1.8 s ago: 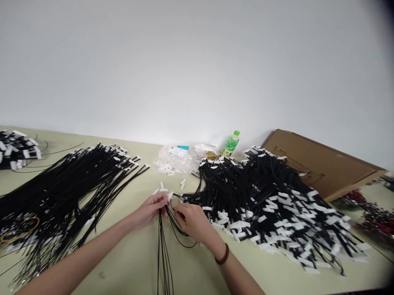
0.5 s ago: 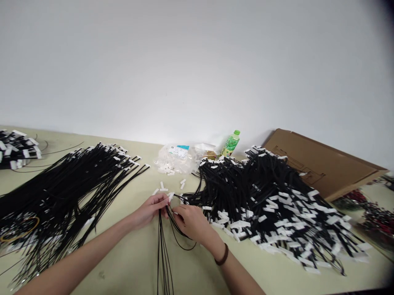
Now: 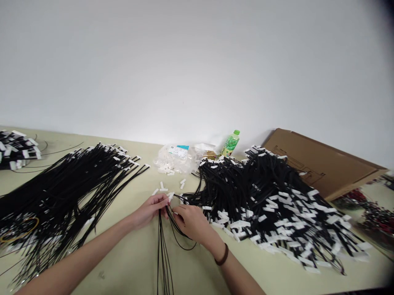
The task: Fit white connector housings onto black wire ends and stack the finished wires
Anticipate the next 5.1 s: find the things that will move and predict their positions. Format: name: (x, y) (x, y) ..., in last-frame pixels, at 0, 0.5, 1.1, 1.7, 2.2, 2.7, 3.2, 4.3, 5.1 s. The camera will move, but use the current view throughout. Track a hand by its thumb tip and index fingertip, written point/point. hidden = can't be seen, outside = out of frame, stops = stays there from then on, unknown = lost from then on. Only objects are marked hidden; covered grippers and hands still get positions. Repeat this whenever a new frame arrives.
black wire bundle with white connectors: (165, 223) (165, 223) (165, 224) (166, 224) (165, 224) (165, 225) (165, 225) (165, 219) (163, 213)
left hand: (169, 201)/(167, 206) (170, 200)/(167, 206) (170, 200)/(168, 206) (170, 201)/(168, 206) (170, 201)/(168, 206) (170, 201)/(168, 206) (170, 201)/(168, 207) (167, 197)/(166, 202) (163, 191)/(163, 195)
right hand: (177, 215)/(176, 218) (177, 215)/(176, 218) (177, 215)/(177, 219) (177, 215)/(178, 219) (177, 216)/(177, 219) (176, 216)/(177, 219) (176, 217)/(176, 220) (180, 208)/(177, 208) (235, 181)/(234, 179)

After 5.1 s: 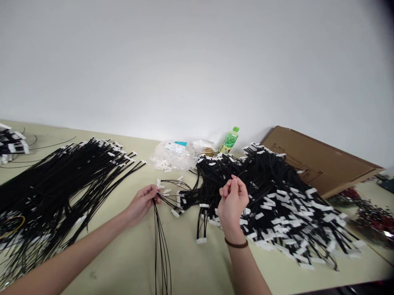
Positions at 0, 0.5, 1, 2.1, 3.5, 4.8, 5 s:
black wire bundle with white connectors: (158, 211) (158, 213) (160, 217) (161, 220) (162, 222) (161, 226) (161, 227)
left hand: (159, 189)/(159, 193) (159, 189)/(159, 193) (163, 195)/(162, 199) (163, 197)/(164, 201) (165, 198)/(164, 204) stops
right hand: (234, 179)/(232, 177) (201, 186)/(196, 181) (177, 200)/(173, 200) (178, 203)/(173, 205) (176, 203)/(173, 202) (172, 205)/(170, 208) (172, 205)/(169, 209)

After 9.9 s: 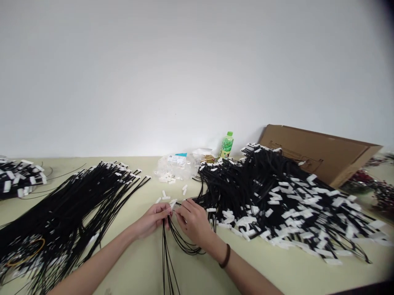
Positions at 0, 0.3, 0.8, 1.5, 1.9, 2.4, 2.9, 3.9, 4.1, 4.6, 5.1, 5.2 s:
right hand: (179, 212)/(178, 218) (177, 212)/(178, 217) (179, 212)/(175, 213) (181, 214)/(175, 217) (182, 214)/(176, 215) (182, 214)/(176, 216) (182, 214)/(176, 217) (179, 214)/(175, 218) (179, 214)/(175, 219) (173, 223)/(168, 222) (176, 218)/(173, 220) (176, 218)/(174, 221)

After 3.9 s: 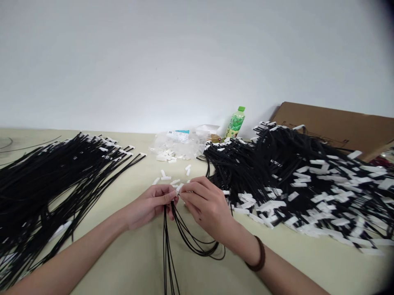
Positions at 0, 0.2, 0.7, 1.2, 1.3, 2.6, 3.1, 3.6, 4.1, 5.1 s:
black wire bundle with white connectors: (171, 225) (170, 224) (167, 222) (165, 220) (165, 220) (167, 209) (162, 212) (164, 214) (163, 212) (164, 209)
left hand: (177, 194)/(177, 201) (178, 194)/(176, 202) (173, 187)/(175, 193) (172, 187)/(174, 193) (172, 187)/(173, 193) (165, 179)/(167, 181) (164, 179)/(166, 181) (167, 181)/(168, 185) (166, 180)/(166, 183) (163, 178)/(165, 181)
right hand: (186, 195)/(179, 201) (185, 195)/(180, 202) (178, 208)/(170, 206) (181, 200)/(177, 203) (181, 200)/(177, 205) (213, 171)/(204, 162) (188, 193)/(183, 189) (193, 189)/(184, 189) (190, 192)/(183, 196) (212, 171)/(207, 161)

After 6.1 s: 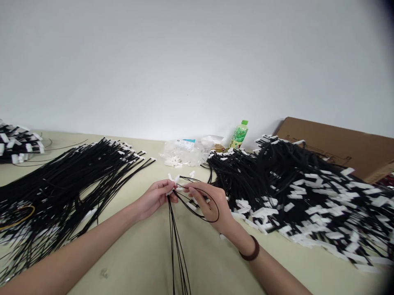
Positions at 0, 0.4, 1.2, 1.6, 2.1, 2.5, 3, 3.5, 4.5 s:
black wire bundle with white connectors: (173, 210) (170, 206) (169, 204) (170, 204) (171, 204) (171, 204) (171, 204) (172, 205) (177, 217)
left hand: (176, 184)/(176, 189) (169, 178)/(171, 181) (167, 176)/(168, 178) (167, 176)/(168, 179) (169, 177)/(168, 181) (169, 178)/(169, 181) (170, 178)/(168, 180) (170, 178)/(169, 182) (179, 188)/(179, 193)
right hand: (192, 190)/(184, 188) (199, 186)/(187, 177) (187, 194)/(187, 190) (182, 203)/(180, 203) (173, 216)/(170, 218) (171, 229)/(168, 223) (171, 225)/(168, 225) (199, 184)/(193, 178) (186, 195)/(179, 194)

